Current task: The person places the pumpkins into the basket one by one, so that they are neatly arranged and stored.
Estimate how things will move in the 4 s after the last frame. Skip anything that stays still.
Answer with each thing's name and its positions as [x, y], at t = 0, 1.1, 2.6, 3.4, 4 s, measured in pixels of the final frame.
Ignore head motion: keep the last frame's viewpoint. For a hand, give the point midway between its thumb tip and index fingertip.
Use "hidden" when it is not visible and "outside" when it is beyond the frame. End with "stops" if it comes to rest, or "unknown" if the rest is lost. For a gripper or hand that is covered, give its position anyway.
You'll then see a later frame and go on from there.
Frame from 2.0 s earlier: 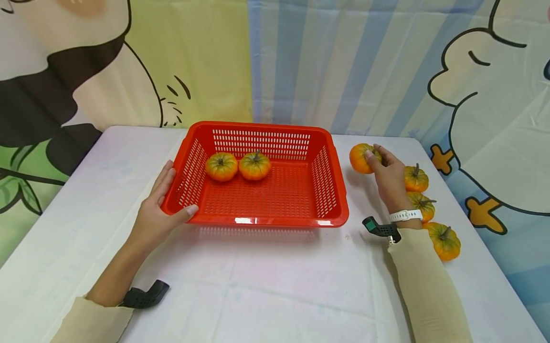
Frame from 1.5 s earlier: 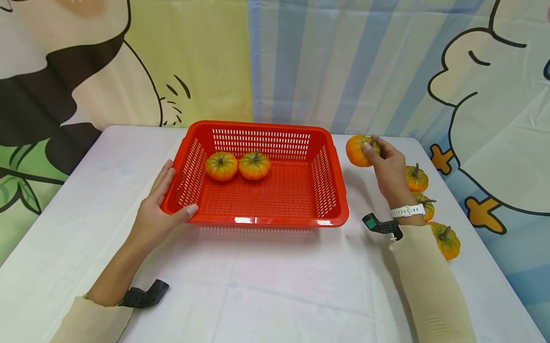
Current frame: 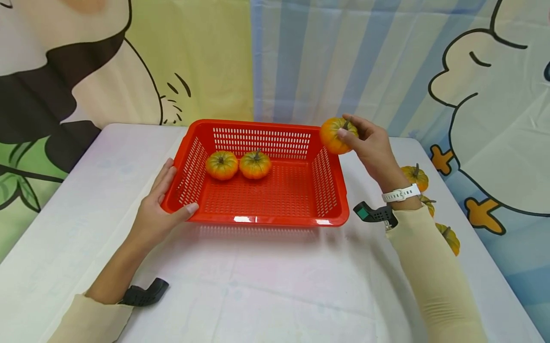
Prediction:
small orange pumpkin: [339, 135] [309, 136] [287, 153] [288, 161] [288, 167]
right hand: [339, 123] [306, 124] [279, 145] [278, 154] [277, 161]

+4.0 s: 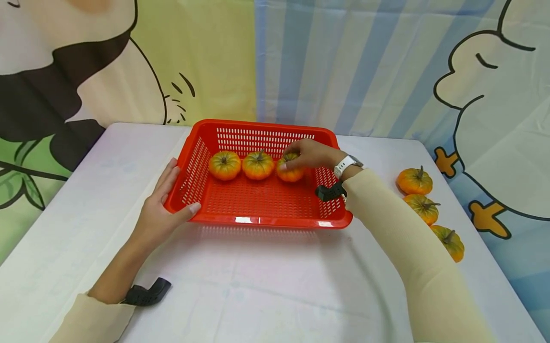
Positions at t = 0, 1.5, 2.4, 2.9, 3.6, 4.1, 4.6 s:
right hand: [280, 162] [280, 145] [309, 144] [326, 145] [373, 166] [384, 185] [401, 197]

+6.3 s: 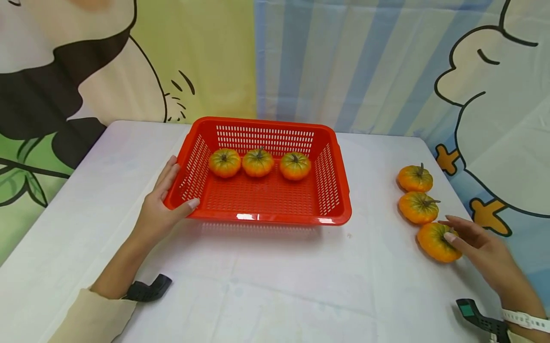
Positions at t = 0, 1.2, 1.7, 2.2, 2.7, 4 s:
small orange pumpkin: [439, 242] [434, 239] [420, 246] [406, 238] [397, 223] [364, 190]
right hand: [444, 225] [438, 227] [422, 232] [407, 225] [401, 210] [369, 176]

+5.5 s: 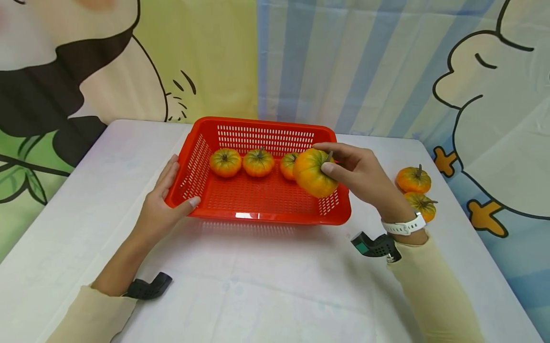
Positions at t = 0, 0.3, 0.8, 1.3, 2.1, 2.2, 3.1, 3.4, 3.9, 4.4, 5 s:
small orange pumpkin: [316, 172] [308, 166] [292, 156] [270, 154] [245, 152] [242, 153] [222, 173] [218, 178] [216, 182] [217, 187] [216, 196]
right hand: [317, 157] [306, 151] [288, 140] [267, 141] [238, 140] [236, 141] [215, 164] [211, 168] [209, 175] [211, 178] [210, 180]

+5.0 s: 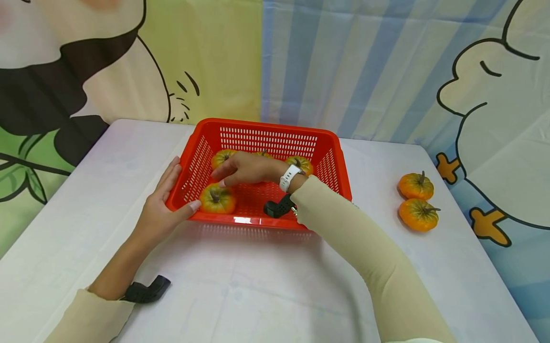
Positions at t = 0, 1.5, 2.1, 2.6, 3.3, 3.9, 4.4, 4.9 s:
right hand: [212, 183] [232, 161] [255, 157] [274, 158] [302, 174] [332, 181] [362, 184] [392, 195]

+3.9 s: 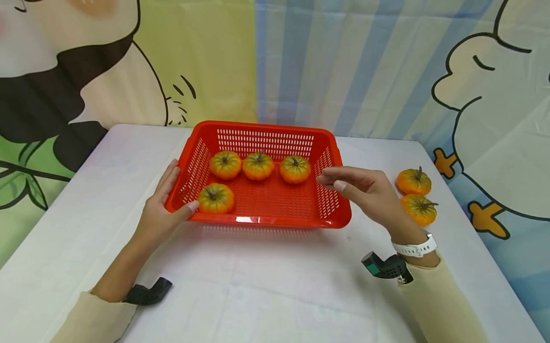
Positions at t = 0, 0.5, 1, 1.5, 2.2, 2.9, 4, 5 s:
right hand: [328, 178] [358, 181] [388, 190] [430, 193] [451, 198] [431, 205] stops

